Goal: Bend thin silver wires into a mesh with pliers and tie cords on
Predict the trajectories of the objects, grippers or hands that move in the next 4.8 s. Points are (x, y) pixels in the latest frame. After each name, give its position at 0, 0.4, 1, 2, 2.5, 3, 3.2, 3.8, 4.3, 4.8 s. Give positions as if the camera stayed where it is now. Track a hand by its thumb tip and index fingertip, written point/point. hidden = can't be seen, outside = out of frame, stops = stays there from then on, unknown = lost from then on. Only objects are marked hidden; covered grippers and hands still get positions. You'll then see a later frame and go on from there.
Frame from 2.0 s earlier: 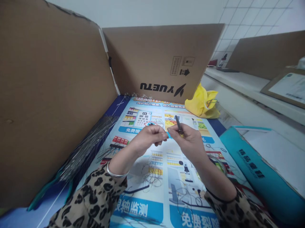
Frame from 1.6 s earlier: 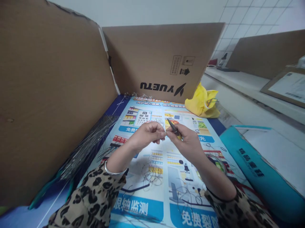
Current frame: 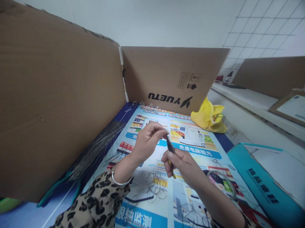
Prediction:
right hand: (167, 153)/(164, 162) (167, 152)/(164, 163) (171, 150)/(173, 149) (175, 147)/(177, 145) (175, 147)/(177, 145) (173, 147)/(176, 148) (169, 147)/(171, 153) (167, 148)/(165, 156) (167, 148)/(165, 157) (168, 152)/(164, 162)

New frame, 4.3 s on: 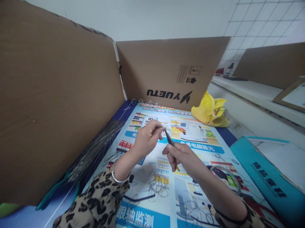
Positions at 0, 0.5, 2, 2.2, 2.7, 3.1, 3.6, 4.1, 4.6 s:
small bent silver wire piece: (164, 129) (162, 132) (163, 133) (163, 133) (162, 136) (163, 137) stops
left hand: (163, 129)/(164, 130) (162, 126)/(158, 128) (161, 129)/(160, 132) (162, 130)/(160, 133) (163, 132)/(160, 136) (163, 133)/(160, 137) (164, 136)/(161, 138) (163, 135)/(162, 138) (163, 137)/(163, 141)
right hand: (167, 144)/(165, 155) (168, 148)/(165, 160) (173, 144)/(176, 142) (174, 144)/(176, 142) (176, 143)/(176, 143) (176, 143)/(176, 145) (177, 143)/(176, 143) (172, 146)/(172, 147) (167, 150)/(172, 153)

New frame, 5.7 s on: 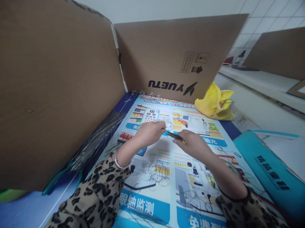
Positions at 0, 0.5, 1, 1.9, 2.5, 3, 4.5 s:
needle-nose pliers with yellow handles: (177, 137) (177, 138) (177, 140) (179, 157) (179, 157) (178, 156) (175, 157)
small bent silver wire piece: (166, 130) (166, 129) (165, 132) (161, 152) stops
left hand: (164, 130)/(163, 131) (162, 130)/(161, 131) (162, 133)/(162, 134) (154, 163)/(155, 160) (161, 162)/(158, 163) (161, 150)/(160, 153) (160, 149)/(158, 154)
right hand: (175, 140)/(179, 141) (175, 140)/(178, 142) (174, 143)/(178, 146) (178, 159)/(176, 156) (178, 158)/(176, 156) (179, 157)/(178, 155) (181, 156)/(180, 157)

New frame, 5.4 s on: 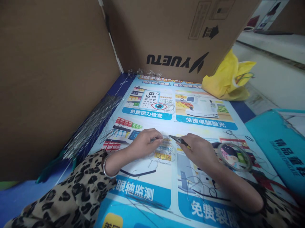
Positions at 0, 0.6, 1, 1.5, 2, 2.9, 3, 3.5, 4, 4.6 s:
right hand: (181, 143)/(183, 144) (181, 142)/(183, 143) (182, 142)/(182, 141) (182, 142)/(181, 140) (183, 140)/(182, 138) (182, 142)/(182, 140) (183, 143)/(182, 141) (180, 144)/(181, 144) (179, 145)/(179, 144) (184, 141)/(180, 138)

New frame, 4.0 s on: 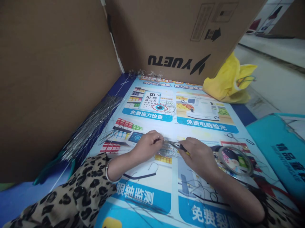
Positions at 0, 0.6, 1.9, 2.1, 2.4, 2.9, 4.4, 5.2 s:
right hand: (180, 147)/(179, 147) (185, 144)/(181, 140) (187, 145)/(185, 146) (187, 146)/(185, 147) (187, 147)/(184, 147) (187, 147)/(184, 147) (185, 144)/(181, 142) (186, 147)/(183, 145)

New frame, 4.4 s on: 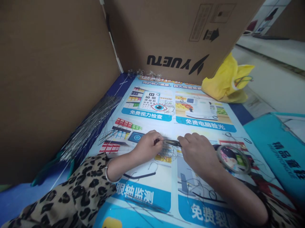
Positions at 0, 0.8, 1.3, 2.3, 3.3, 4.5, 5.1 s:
needle-nose pliers with yellow handles: (175, 143) (175, 144) (174, 145) (176, 145) (181, 146) (178, 145) (179, 150)
small bent silver wire piece: (164, 142) (165, 144) (165, 144) (166, 143) (166, 143) (166, 144) (167, 149)
left hand: (159, 142)/(162, 145) (159, 143)/(162, 145) (159, 142)/(162, 145) (161, 143)/(162, 147) (165, 145)/(163, 147) (161, 147)/(162, 148) (163, 150)/(164, 151)
right hand: (184, 144)/(180, 141) (186, 146)/(182, 144) (186, 147)/(182, 145) (183, 146)/(182, 149) (184, 148)/(182, 148) (175, 148)/(172, 148) (174, 152)/(171, 152)

